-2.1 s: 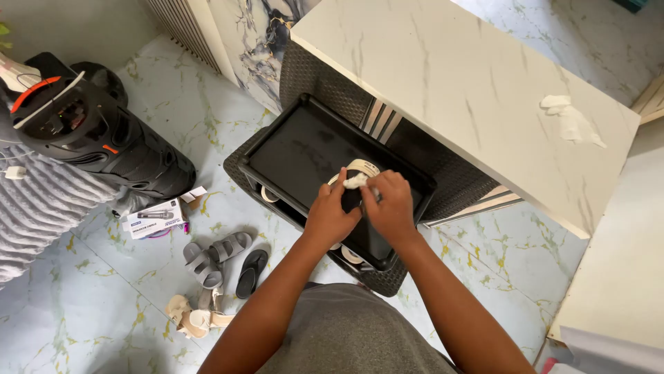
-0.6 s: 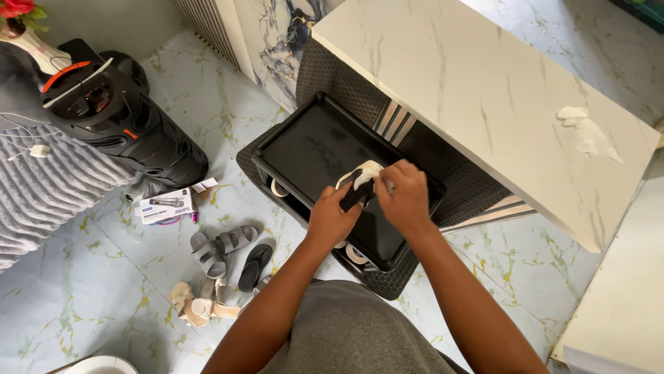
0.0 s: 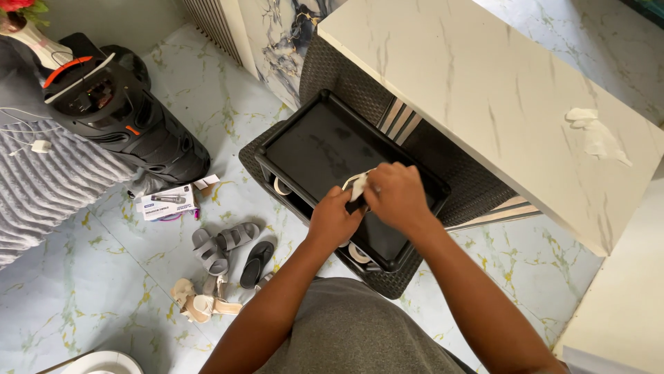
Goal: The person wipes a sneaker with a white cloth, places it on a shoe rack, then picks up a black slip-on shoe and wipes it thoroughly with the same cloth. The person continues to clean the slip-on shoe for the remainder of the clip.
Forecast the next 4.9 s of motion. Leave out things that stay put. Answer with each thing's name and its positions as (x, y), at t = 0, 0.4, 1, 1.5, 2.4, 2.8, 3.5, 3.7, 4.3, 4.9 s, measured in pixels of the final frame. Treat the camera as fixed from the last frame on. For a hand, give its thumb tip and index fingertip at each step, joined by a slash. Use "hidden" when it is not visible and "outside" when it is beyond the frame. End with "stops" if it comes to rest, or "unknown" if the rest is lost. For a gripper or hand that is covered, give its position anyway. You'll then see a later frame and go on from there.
black sneaker with cream sole: (356, 194) (364, 188) (358, 194) (363, 191) (367, 205) (359, 203) (357, 207) (364, 209) (365, 211) (366, 205)
crumpled white cloth: (359, 186) (389, 173) (374, 181) (387, 166) (370, 178) (369, 181) (367, 182) (368, 183) (369, 185) (372, 178)
left hand: (366, 208)/(360, 197) (362, 206)/(356, 188) (373, 212)/(357, 172) (373, 213)/(356, 172) (369, 229)/(368, 187) (358, 227)/(364, 185) (356, 231)/(360, 188) (362, 234)/(366, 191) (362, 235)/(367, 191) (365, 228)/(367, 184)
right hand: (367, 187)/(372, 186) (392, 173)/(397, 175) (367, 193)/(370, 173) (390, 171)/(392, 169) (375, 181)/(378, 189) (373, 183)/(375, 191) (372, 186)/(373, 193) (372, 188)/(374, 195) (375, 188)/(374, 194) (377, 182)/(373, 189)

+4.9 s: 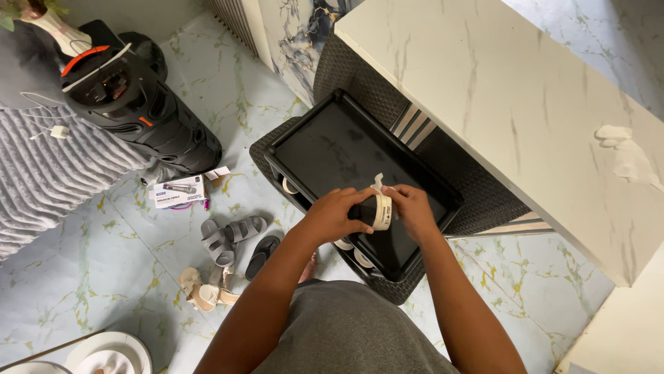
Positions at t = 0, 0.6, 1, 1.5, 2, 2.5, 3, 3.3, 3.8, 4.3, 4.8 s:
black sneaker with cream sole: (372, 212) (372, 192) (367, 186) (364, 185) (366, 184) (355, 190) (357, 191) (356, 189) (360, 190) (356, 190) (358, 195)
crumpled white cloth: (380, 183) (398, 179) (383, 191) (383, 189) (380, 195) (371, 198) (373, 192) (379, 185) (375, 194) (373, 198) (373, 193)
left hand: (370, 236)/(375, 190) (379, 212)/(364, 171) (374, 197)/(353, 160) (374, 189)/(347, 160) (376, 189)/(349, 160) (365, 190)/(337, 164) (367, 194)/(338, 168) (367, 191)/(335, 169) (371, 192)/(339, 169) (367, 191)/(335, 169) (368, 198)/(337, 172)
right hand: (385, 187)/(381, 194) (403, 184)/(400, 185) (384, 192)/(381, 194) (385, 187)/(382, 188) (380, 192)/(377, 200) (372, 196)/(369, 199) (374, 190)/(370, 194) (374, 194)/(370, 193) (378, 191)/(377, 189) (376, 199)/(373, 197) (376, 193)/(376, 195)

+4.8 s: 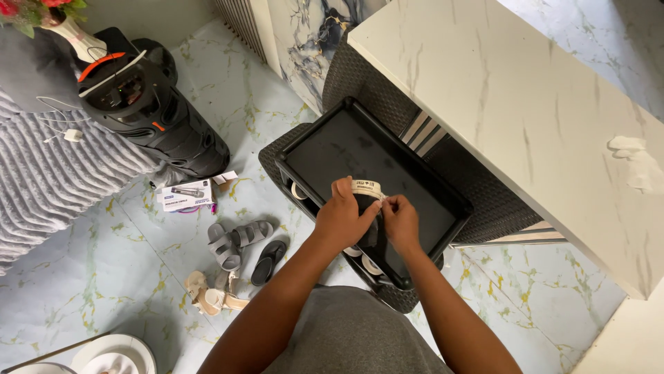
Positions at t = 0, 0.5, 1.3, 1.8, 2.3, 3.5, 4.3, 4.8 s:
black sneaker with cream sole: (367, 203) (366, 202) (364, 199) (365, 203) (366, 203) (343, 219) (379, 240) (382, 254)
crumpled white cloth: (382, 201) (382, 198) (380, 197) (381, 196) (379, 191) (360, 202) (384, 288) (401, 288)
left hand: (377, 206)/(346, 180) (377, 205)/(345, 181) (375, 201)/(342, 178) (376, 204)/(344, 181) (368, 195)/(346, 184) (343, 203)/(320, 201) (362, 264)/(365, 255) (367, 273)/(376, 269)
right hand: (384, 201)/(385, 203) (383, 200)/(383, 203) (381, 198)/(381, 202) (383, 200)/(384, 202) (384, 195)/(382, 197) (360, 206)/(363, 208) (395, 269)/(388, 256) (406, 287)/(402, 291)

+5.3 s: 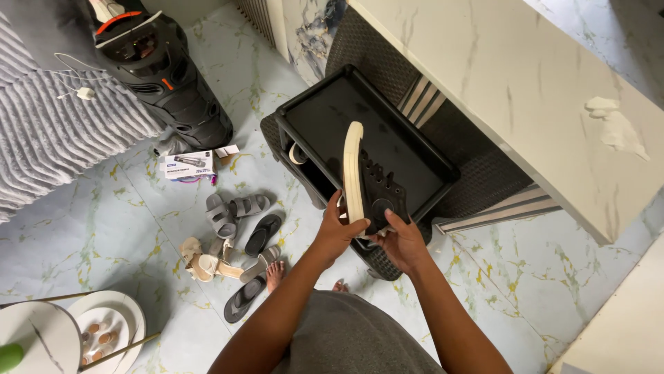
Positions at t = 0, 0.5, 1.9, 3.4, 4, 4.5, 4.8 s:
black sneaker with cream sole: (368, 185) (295, 168) (311, 180) hidden (299, 148) stops
crumpled white cloth: (380, 239) hidden hidden hidden hidden (319, 253) (321, 262)
left hand: (367, 221)/(337, 191) (305, 222)/(283, 180) (293, 205)/(285, 181) (306, 156)/(307, 150) (289, 203)/(282, 186) (271, 271)/(260, 257) (259, 307)/(248, 298)
right hand: (388, 210)/(378, 207) (296, 205)/(306, 197) (312, 187)/(315, 193) (317, 159)/(321, 160) (316, 216)/(326, 212) (313, 255)/(315, 253) (317, 264)/(317, 263)

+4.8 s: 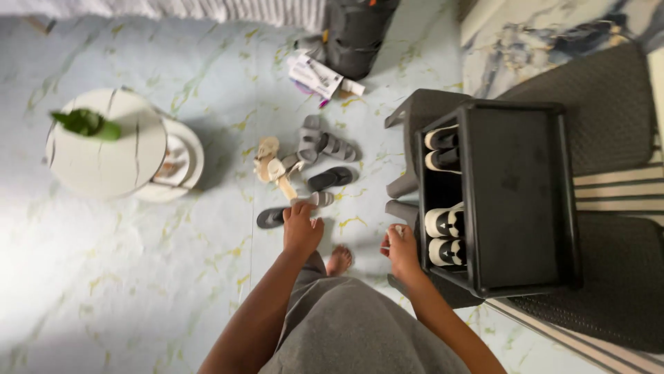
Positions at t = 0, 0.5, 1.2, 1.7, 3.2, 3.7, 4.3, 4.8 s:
crumpled white cloth: (395, 231) (364, 198) (306, 158) (298, 150) (313, 145) (347, 172) (479, 216) (545, 236)
black slip-on flip-flop: (275, 217) (275, 217) (275, 217) (275, 217) (294, 165) (327, 182) (462, 192) (534, 208)
left hand: (318, 222)/(314, 206) (273, 231)/(266, 221) (251, 181)/(246, 176) (271, 165)/(267, 159) (292, 163)/(285, 160) (323, 177)/(325, 166) (471, 228)/(472, 163) (514, 266)/(563, 204)
right hand: (391, 229)/(390, 228) (356, 202)/(363, 197) (302, 159)/(304, 161) (295, 151)/(296, 152) (310, 145)/(311, 145) (341, 173)/(345, 172) (474, 213)/(470, 203) (545, 235)/(540, 219)

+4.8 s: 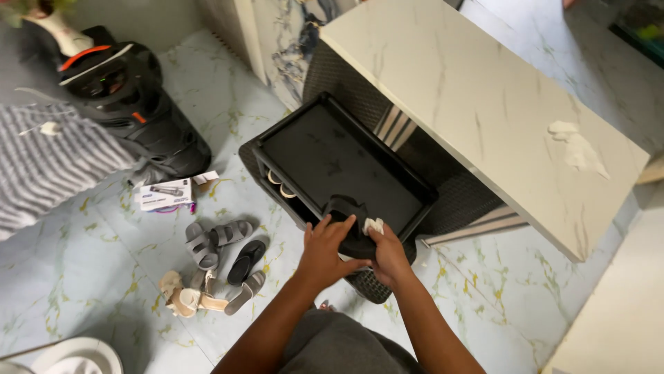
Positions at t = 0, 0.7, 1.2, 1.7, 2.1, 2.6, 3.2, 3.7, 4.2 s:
crumpled white cloth: (373, 225) (355, 201) (358, 212) (359, 210) (351, 211) (345, 203) (349, 210) stops
black slip-on flip-flop: (350, 225) (322, 200) (332, 214) (335, 213) (333, 211) (330, 208) stops
left hand: (368, 269)/(352, 216) (329, 191)/(325, 191) (347, 230)/(341, 214) (347, 226)/(339, 216) (344, 221)/(338, 214) (337, 215)/(333, 210) stops
right hand: (371, 227)/(364, 219) (371, 196)/(356, 200) (355, 205)/(353, 206) (358, 205)/(355, 218) (357, 212)/(350, 204) (347, 205)/(344, 204) (350, 210)/(346, 217) (350, 204)/(346, 209) (350, 208)/(348, 211)

